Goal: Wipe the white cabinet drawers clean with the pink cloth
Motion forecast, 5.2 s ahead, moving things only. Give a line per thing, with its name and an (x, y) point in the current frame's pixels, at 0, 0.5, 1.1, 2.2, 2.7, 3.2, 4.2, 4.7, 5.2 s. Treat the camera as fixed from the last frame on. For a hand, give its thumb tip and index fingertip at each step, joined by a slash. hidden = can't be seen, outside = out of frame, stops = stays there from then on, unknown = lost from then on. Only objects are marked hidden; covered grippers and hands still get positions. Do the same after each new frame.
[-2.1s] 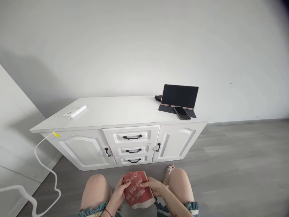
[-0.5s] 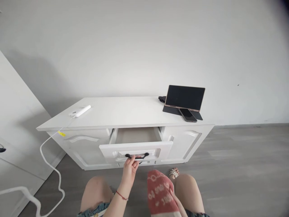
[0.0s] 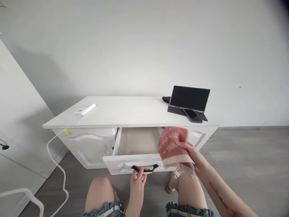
pink cloth: (174, 148) (145, 148) (126, 148) hidden (150, 144) (152, 155) (125, 151) (131, 134) (141, 143)
white drawer with black handle: (143, 163) (142, 167) (143, 167) (143, 172) stops
left hand: (142, 168)/(141, 170) (142, 172)/(141, 175) (141, 172)/(142, 174) (141, 175)/(142, 179) (141, 175)/(142, 178) (141, 175)/(143, 178) (140, 175)/(143, 179) stops

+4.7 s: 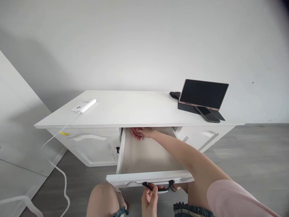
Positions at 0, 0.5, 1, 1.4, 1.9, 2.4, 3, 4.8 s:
pink cloth: (137, 133) (149, 144) (151, 141) (153, 137) (132, 149) (154, 148) (175, 147) hidden
white drawer with black handle: (154, 180) (156, 179) (156, 176) (153, 161) hidden hidden (150, 151) hidden
left hand: (153, 186)/(155, 189) (154, 188)/(154, 186) (158, 185)/(158, 185) (155, 169)/(154, 172) unknown
right hand: (139, 135)/(138, 132) (160, 148)/(152, 146) unknown

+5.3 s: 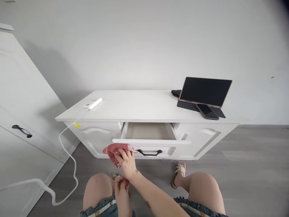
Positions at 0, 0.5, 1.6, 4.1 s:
pink cloth: (116, 153) (146, 150) (172, 159) (163, 170)
white drawer with black handle: (150, 148) (150, 146) (149, 148) (146, 131)
left hand: (125, 179)/(123, 180) (146, 156)/(144, 152) (145, 155)/(144, 154) (142, 150)/(142, 149)
right hand: (117, 159)/(114, 154) (147, 155)/(144, 152) (175, 165)/(170, 157) (167, 170)/(159, 166)

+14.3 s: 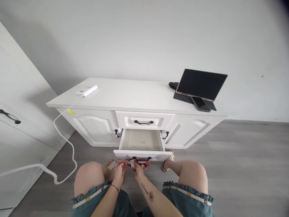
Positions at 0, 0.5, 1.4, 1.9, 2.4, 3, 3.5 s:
pink cloth: hidden hidden (152, 153) (168, 155) (163, 160) (157, 167) (156, 164)
white drawer with black handle: (142, 156) (142, 156) (141, 154) (141, 154) (141, 154) (141, 149) (141, 139)

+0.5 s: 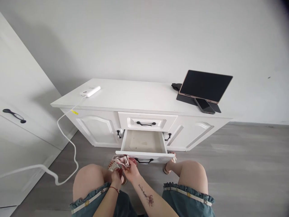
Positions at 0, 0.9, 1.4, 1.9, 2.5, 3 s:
pink cloth: hidden (154, 155) (171, 157) (166, 162) (159, 169) (158, 166)
white drawer with black handle: (144, 157) (143, 155) (143, 155) (143, 156) (143, 151) (143, 140)

